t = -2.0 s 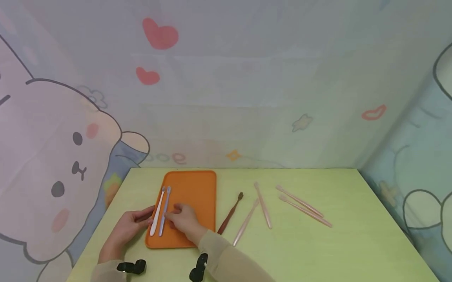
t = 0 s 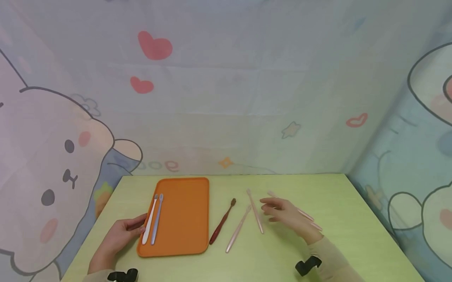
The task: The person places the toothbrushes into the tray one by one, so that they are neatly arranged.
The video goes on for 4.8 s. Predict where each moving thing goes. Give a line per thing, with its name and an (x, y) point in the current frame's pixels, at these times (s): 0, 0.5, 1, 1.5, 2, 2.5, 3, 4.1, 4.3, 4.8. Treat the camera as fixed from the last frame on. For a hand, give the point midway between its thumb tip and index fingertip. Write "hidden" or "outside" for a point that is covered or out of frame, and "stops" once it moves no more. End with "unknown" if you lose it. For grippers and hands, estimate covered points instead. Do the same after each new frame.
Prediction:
right hand: (259, 201) (271, 199) (283, 198) (290, 197) (289, 201) stops

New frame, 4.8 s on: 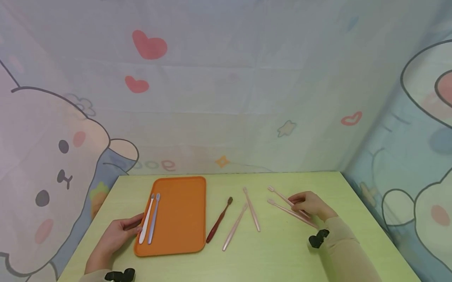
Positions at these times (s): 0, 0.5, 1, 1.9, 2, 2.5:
pink toothbrush: (290, 203) (290, 202) (290, 202) (288, 198) (289, 196) (291, 189)
right hand: (285, 201) (285, 200) (285, 199) (282, 196) (282, 194) (285, 187)

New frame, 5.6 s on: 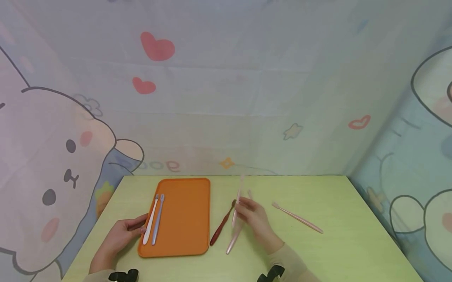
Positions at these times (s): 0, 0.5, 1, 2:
pink toothbrush: (238, 201) (228, 202) (217, 204) (182, 219)
right hand: (234, 199) (225, 199) (216, 201) (182, 215)

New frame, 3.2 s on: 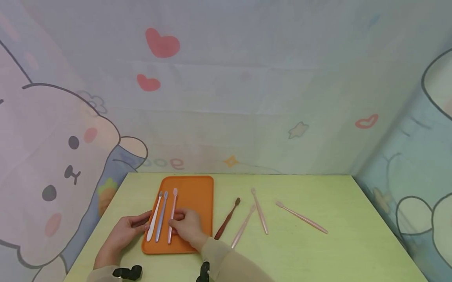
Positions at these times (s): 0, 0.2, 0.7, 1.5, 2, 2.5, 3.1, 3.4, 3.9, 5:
right hand: (173, 212) (172, 212) (171, 213) (171, 213) (170, 213) (170, 213) (170, 214) (170, 213) (171, 212) (192, 211)

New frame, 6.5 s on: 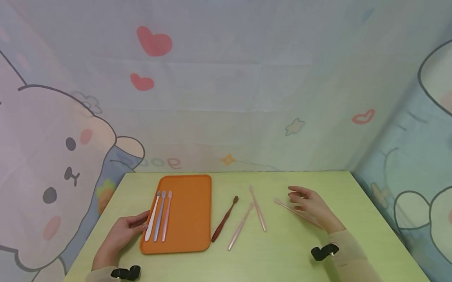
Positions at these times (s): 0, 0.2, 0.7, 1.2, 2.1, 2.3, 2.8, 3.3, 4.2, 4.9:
right hand: (284, 189) (291, 194) (300, 205) (302, 210) (301, 213) (301, 213) (301, 213) (300, 212) (300, 210) (299, 207)

